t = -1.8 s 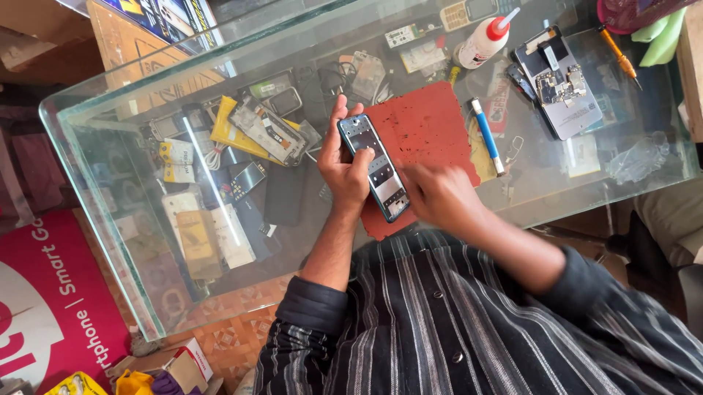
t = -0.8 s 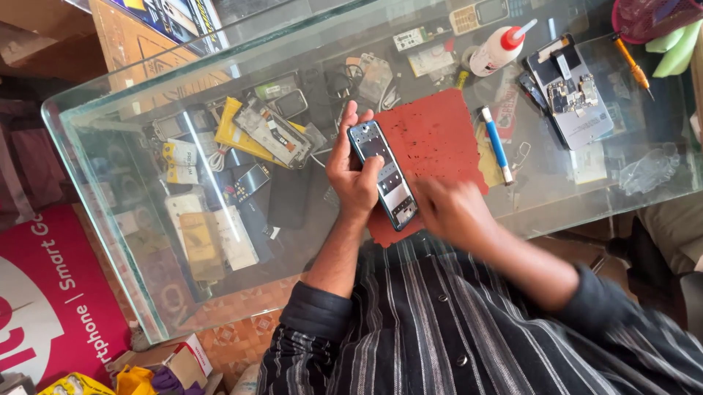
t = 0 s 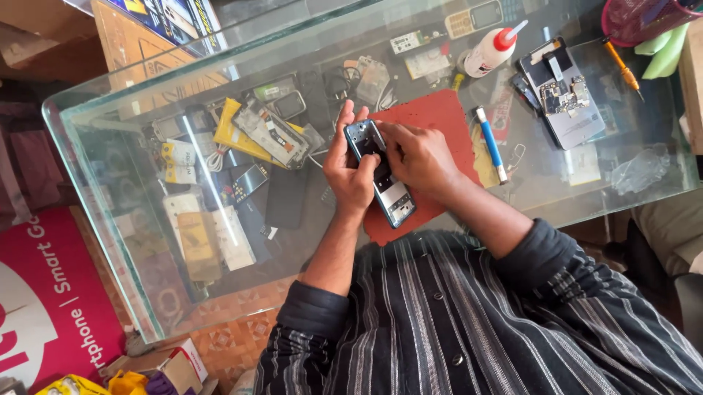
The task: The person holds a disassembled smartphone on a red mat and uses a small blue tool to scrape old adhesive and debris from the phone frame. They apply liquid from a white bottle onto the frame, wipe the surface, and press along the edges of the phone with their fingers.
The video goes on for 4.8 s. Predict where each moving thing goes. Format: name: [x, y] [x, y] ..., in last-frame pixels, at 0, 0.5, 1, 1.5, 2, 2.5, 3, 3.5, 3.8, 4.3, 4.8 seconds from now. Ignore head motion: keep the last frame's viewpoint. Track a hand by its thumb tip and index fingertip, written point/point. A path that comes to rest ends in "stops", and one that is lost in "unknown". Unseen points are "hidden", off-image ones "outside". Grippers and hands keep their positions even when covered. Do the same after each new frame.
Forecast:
right hand: [390, 140]/[376, 123] [388, 142]/[377, 124] [387, 141]/[376, 124] [388, 144]/[377, 124] [387, 144]/[375, 123] [387, 142]/[373, 122] [394, 145]/[383, 131] [430, 208]/[419, 199] [419, 188]/[409, 178] [394, 143]/[383, 129] [387, 140]/[376, 121]

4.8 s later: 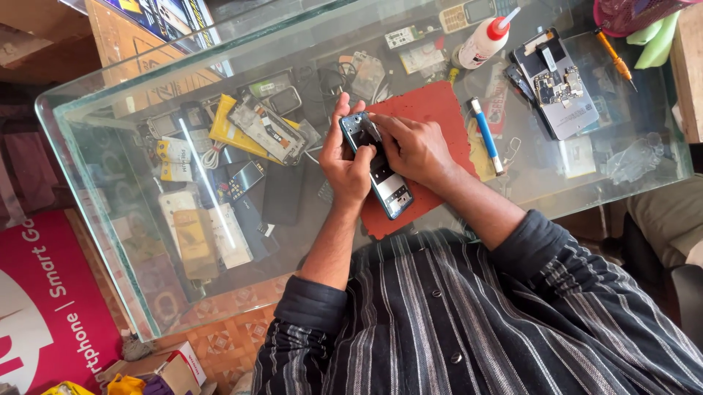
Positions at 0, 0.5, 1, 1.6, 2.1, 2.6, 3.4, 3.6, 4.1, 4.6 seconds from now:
disassembled smartphone frame: [376, 166] [377, 166] [377, 168] [376, 167] [376, 168] [376, 168] [375, 166] [374, 166] [374, 162] [362, 156]
left hand: [364, 148]/[348, 103] [364, 149]/[348, 104] [365, 150]/[349, 104] [365, 150]/[348, 106] [365, 152]/[348, 106] [364, 152]/[348, 107] [366, 148]/[347, 104] [364, 148]/[344, 102] [363, 143]/[338, 100] [353, 140]/[341, 136]
right hand: [383, 134]/[372, 115] [383, 135]/[371, 116] [384, 137]/[372, 118] [385, 137]/[371, 116] [386, 138]/[371, 116] [387, 140]/[371, 116] [387, 139]/[377, 125] [386, 134]/[373, 121] [432, 209]/[419, 200] [423, 185]/[422, 174]

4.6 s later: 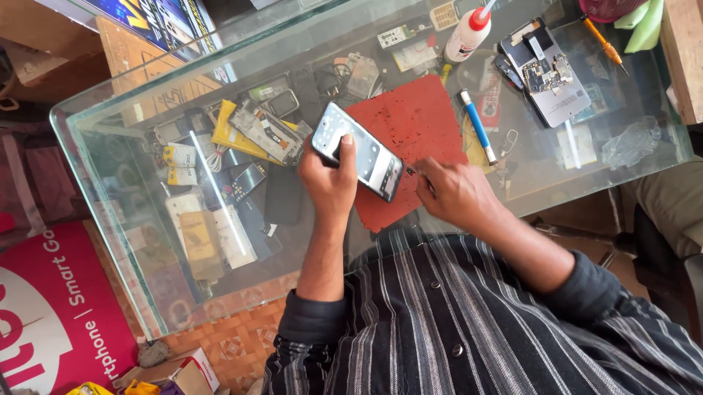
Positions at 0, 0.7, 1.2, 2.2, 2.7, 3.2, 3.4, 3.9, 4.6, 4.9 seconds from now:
disassembled smartphone frame: [358, 153] [366, 182] [365, 184] [366, 186] [361, 182] [339, 153] [338, 152] [340, 147] [370, 175] [366, 176]
left hand: [348, 137]/[336, 134] [364, 180]/[346, 157] [366, 182]/[340, 155] [367, 183]/[343, 157] [359, 178]/[339, 152] [329, 145]/[321, 121] [328, 143]/[324, 120] [331, 135]/[328, 114] [355, 142]/[348, 140] [352, 145]/[343, 134]
right hand: [420, 180]/[419, 168] [413, 167]/[410, 154] [422, 186]/[417, 177] [414, 183]/[406, 166] [410, 176]/[404, 157] [411, 167]/[400, 151] [411, 168]/[399, 148] [409, 165]/[395, 143] [416, 210]/[405, 182] [402, 184]/[389, 161]

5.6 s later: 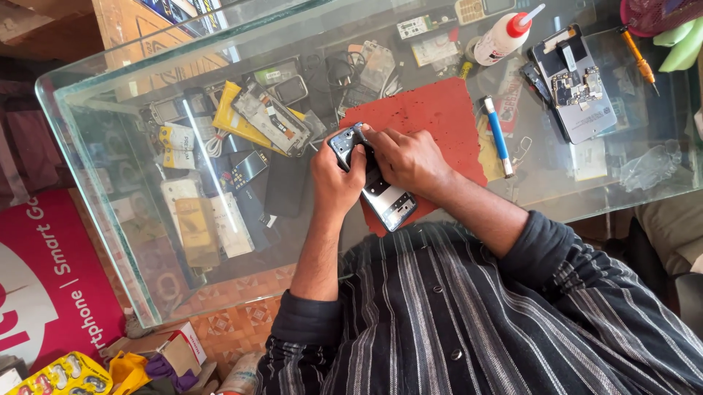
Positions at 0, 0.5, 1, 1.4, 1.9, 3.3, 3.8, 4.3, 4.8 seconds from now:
right hand: [377, 150]/[366, 126] [376, 151]/[368, 126] [382, 148]/[374, 123] [392, 154]/[382, 135] [424, 204]/[416, 186] [377, 145]/[369, 121] [375, 146]/[368, 120] [389, 148]/[378, 129] [423, 204]/[410, 180]

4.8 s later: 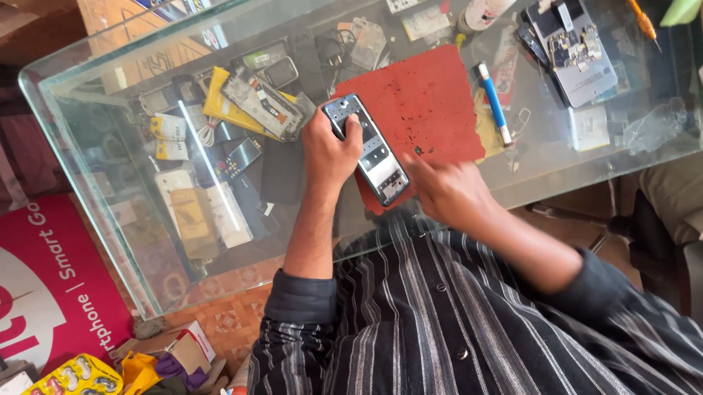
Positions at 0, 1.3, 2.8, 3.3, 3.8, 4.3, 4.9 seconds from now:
disassembled smartphone frame: [366, 150] [374, 145] [372, 137] [363, 127] [363, 126] [361, 126] [348, 126]
white bottle with red cap: [487, 10] [487, 10] [451, 122] [449, 187] [455, 181] [472, 164] [541, 16]
left hand: [352, 117]/[344, 103] [365, 107]/[363, 95] [361, 100]/[356, 86] [349, 106]/[338, 85] [348, 107]/[336, 86] [344, 105]/[333, 86] [331, 114]/[305, 104]
right hand: [421, 182]/[407, 158] [498, 68]/[529, 30] [444, 134]/[451, 101] [443, 197]/[447, 170] [450, 189]/[455, 163] [461, 176]/[470, 147] [524, 41]/outside

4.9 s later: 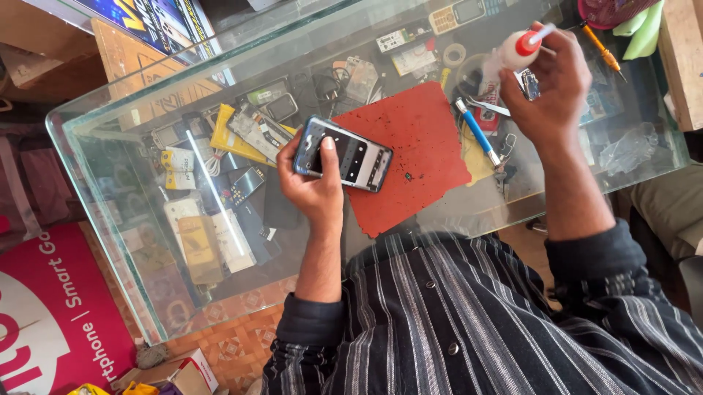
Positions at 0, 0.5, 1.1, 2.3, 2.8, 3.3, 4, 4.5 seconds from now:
disassembled smartphone frame: [344, 155] [343, 170] [366, 168] [362, 175] [360, 175] [354, 155] [359, 155] [360, 155]
white bottle with red cap: [514, 54] [482, 51] stops
blue-handled scraper tool: [478, 133] [478, 133] [466, 130] [416, 135] [412, 133] [411, 146] [408, 149] [413, 157]
left hand: [328, 144]/[304, 136] [336, 170]/[287, 143] [363, 168]/[324, 144] [356, 176]/[321, 157] [355, 177]/[318, 159] [335, 139]/[328, 110] [341, 137]/[335, 110] [343, 137]/[337, 107]
right hand: [503, 75]/[532, 36] [494, 111]/[498, 96] [465, 135]/[471, 122] [421, 163]/[408, 144] [415, 160]/[405, 138] [423, 177]/[408, 158] [431, 178]/[414, 160] [440, 180]/[420, 165]

